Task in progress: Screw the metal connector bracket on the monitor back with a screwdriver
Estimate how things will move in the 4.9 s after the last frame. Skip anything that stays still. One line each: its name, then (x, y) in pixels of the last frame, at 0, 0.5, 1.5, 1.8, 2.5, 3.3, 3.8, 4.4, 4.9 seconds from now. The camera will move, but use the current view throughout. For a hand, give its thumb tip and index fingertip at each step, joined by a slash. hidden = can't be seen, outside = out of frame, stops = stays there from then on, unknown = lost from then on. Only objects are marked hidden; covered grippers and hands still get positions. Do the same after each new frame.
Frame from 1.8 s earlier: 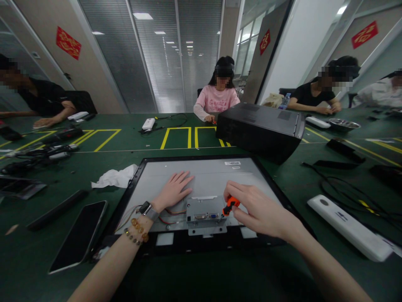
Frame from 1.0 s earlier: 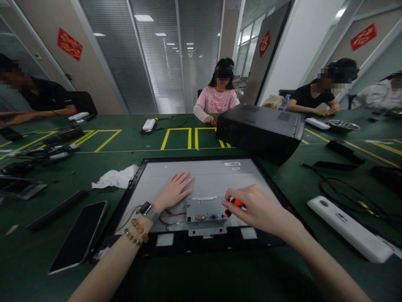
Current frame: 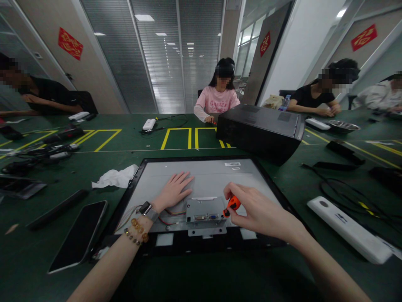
right hand: (233, 211)/(228, 204) (226, 205)/(228, 203) (228, 208)/(226, 207) (228, 208)/(230, 214) (228, 206)/(229, 208) (224, 204)/(226, 204) (225, 207)/(227, 207) (232, 208)/(227, 204) (229, 202)/(229, 203)

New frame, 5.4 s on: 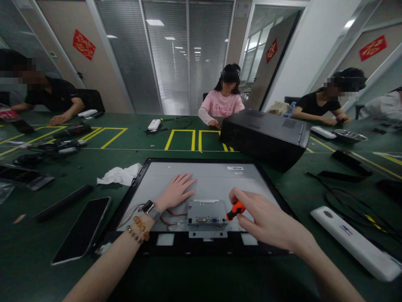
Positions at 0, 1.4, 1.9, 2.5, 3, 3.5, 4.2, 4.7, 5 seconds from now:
right hand: (238, 215)/(234, 211) (233, 213)/(230, 213) (227, 212)/(228, 210) (224, 212)/(226, 209) (229, 209)/(230, 211) (236, 216)/(229, 211) (236, 216)/(231, 211) (231, 214)/(230, 213) (231, 213)/(231, 212)

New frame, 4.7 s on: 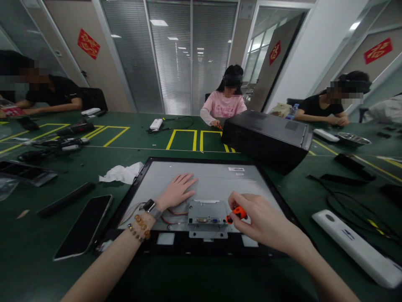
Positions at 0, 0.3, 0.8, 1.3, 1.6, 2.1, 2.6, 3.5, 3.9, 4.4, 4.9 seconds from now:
orange and black screwdriver: (234, 216) (234, 216) (234, 215) (233, 212) (223, 214) (213, 215) (212, 215) (211, 216) (212, 219) (213, 216) (215, 216)
right hand: (232, 215)/(231, 214) (232, 214)/(232, 213) (231, 214)/(233, 213) (230, 209)/(233, 209) (221, 215)/(220, 209) (214, 216)/(212, 214) (213, 215)/(211, 214) (214, 217)/(211, 216) (215, 220)/(212, 219) (211, 216)/(215, 217) (212, 214)/(227, 218)

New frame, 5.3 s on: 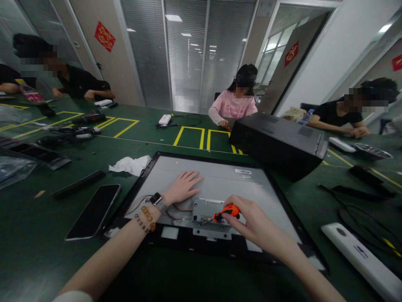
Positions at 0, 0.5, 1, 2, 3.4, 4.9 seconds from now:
right hand: (223, 214)/(224, 216) (232, 223)/(220, 217) (230, 218)/(223, 218) (225, 214)/(218, 211) (222, 215)/(223, 213) (227, 217)/(225, 213)

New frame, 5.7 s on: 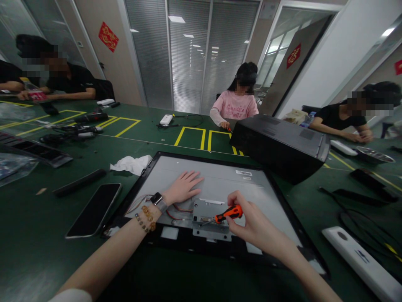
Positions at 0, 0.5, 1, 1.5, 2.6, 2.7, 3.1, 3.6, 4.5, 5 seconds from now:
orange and black screwdriver: (225, 215) (224, 215) (224, 216) (223, 219) (244, 215) stops
right hand: (229, 218)/(228, 210) (226, 214)/(227, 209) (232, 222)/(226, 214) (222, 221)/(223, 215) (249, 215)/(246, 212) (248, 215)/(245, 213) (240, 212)/(243, 212) (246, 210)/(243, 216) (246, 212)/(244, 212) (244, 213)/(242, 210)

